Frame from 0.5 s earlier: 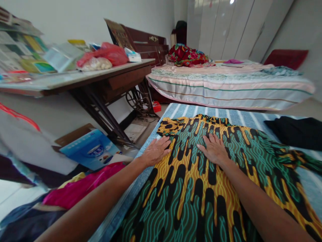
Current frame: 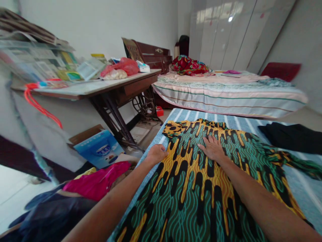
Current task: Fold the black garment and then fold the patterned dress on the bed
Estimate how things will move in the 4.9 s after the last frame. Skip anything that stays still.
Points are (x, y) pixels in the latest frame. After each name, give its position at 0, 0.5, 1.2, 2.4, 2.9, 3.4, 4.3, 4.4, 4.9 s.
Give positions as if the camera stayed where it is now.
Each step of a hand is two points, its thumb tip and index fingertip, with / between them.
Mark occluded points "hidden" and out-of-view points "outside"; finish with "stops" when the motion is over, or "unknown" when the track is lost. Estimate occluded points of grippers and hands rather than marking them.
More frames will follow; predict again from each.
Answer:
green, yellow and black patterned dress: (201, 175) (200, 177) (205, 183) (214, 170) (214, 170) (214, 170) (214, 173) (214, 172) (213, 176)
left hand: (166, 153)/(165, 153) (167, 154)/(163, 157) (161, 167)/(157, 167) (204, 149)/(201, 144) (215, 137)/(207, 130) (231, 167)/(223, 154) (247, 214)/(232, 184) (246, 214)/(232, 184) outside/(247, 229)
right hand: (199, 145)/(204, 138) (199, 144)/(205, 138) (204, 154)/(207, 143) unknown

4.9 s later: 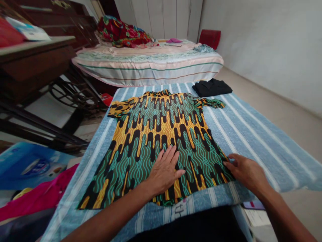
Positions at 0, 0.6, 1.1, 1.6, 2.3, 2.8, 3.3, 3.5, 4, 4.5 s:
left hand: (184, 171)/(180, 153) (135, 204)/(139, 196) (129, 203)/(134, 204) (131, 201)/(135, 201) (132, 215)/(140, 209) (128, 212)/(135, 214) (126, 212)/(133, 207) (127, 211)/(134, 209) (124, 214)/(131, 214) (136, 210)/(142, 206)
right hand: (227, 161)/(228, 159) (200, 197)/(194, 191) (155, 210)/(151, 210) (154, 206)/(148, 205) (157, 208)/(150, 209) (157, 205)/(151, 211) (156, 205)/(151, 207) (158, 203)/(153, 205) (158, 208)/(153, 211) (181, 183)/(175, 183)

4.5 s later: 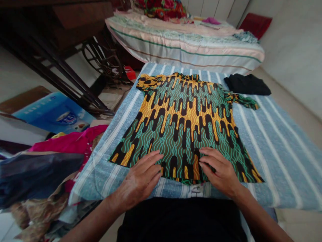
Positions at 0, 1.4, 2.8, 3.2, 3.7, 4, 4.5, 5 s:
left hand: (158, 173)/(163, 172) (196, 177)/(198, 175) (209, 165)/(209, 173) (209, 166)/(210, 172) (207, 179)/(208, 175) (208, 176)/(209, 177) (208, 178)/(208, 181) (211, 177)/(212, 178)
right hand: (203, 164)/(198, 163) (234, 177)/(229, 175) (230, 178)/(221, 173) (232, 177)/(222, 173) (238, 184)/(228, 180) (239, 184)/(229, 180) (238, 187)/(229, 183) (243, 184)/(238, 177)

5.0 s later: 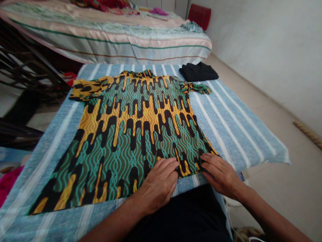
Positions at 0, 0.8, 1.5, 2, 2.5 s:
left hand: (175, 180)/(178, 179) (175, 181)/(177, 185) (177, 164)/(179, 157) (193, 183)/(193, 161) (200, 193)/(198, 166)
right hand: (206, 173)/(201, 168) (212, 172)/(204, 169) (209, 171)/(201, 170) (214, 157)/(214, 156) (218, 155)/(216, 156)

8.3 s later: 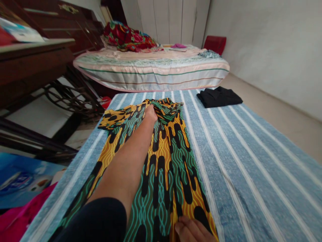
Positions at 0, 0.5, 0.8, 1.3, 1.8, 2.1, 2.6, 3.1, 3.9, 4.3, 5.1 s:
green, yellow and black patterned dress: hidden hidden (152, 153) (148, 164) (147, 166) stops

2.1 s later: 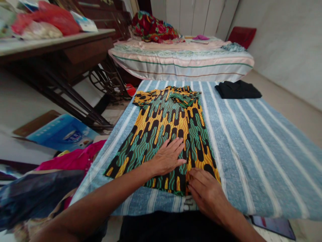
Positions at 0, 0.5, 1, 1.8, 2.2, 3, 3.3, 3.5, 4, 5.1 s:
left hand: (185, 160)/(185, 145) (171, 169)/(170, 153) (167, 188)/(160, 167) (169, 189)/(159, 167) (169, 189)/(158, 167) (163, 185)/(160, 168) (178, 173)/(180, 168) (188, 169)/(188, 165) (188, 169)/(187, 158) (184, 172)/(186, 161)
right hand: (193, 186)/(187, 182) (192, 188)/(186, 183) (192, 189)/(186, 183) (193, 189)/(187, 184) (192, 189)/(187, 185) (200, 191)/(193, 182) (223, 176)/(217, 170) (220, 178)/(214, 171) (225, 169)/(220, 163) (207, 197)/(204, 171)

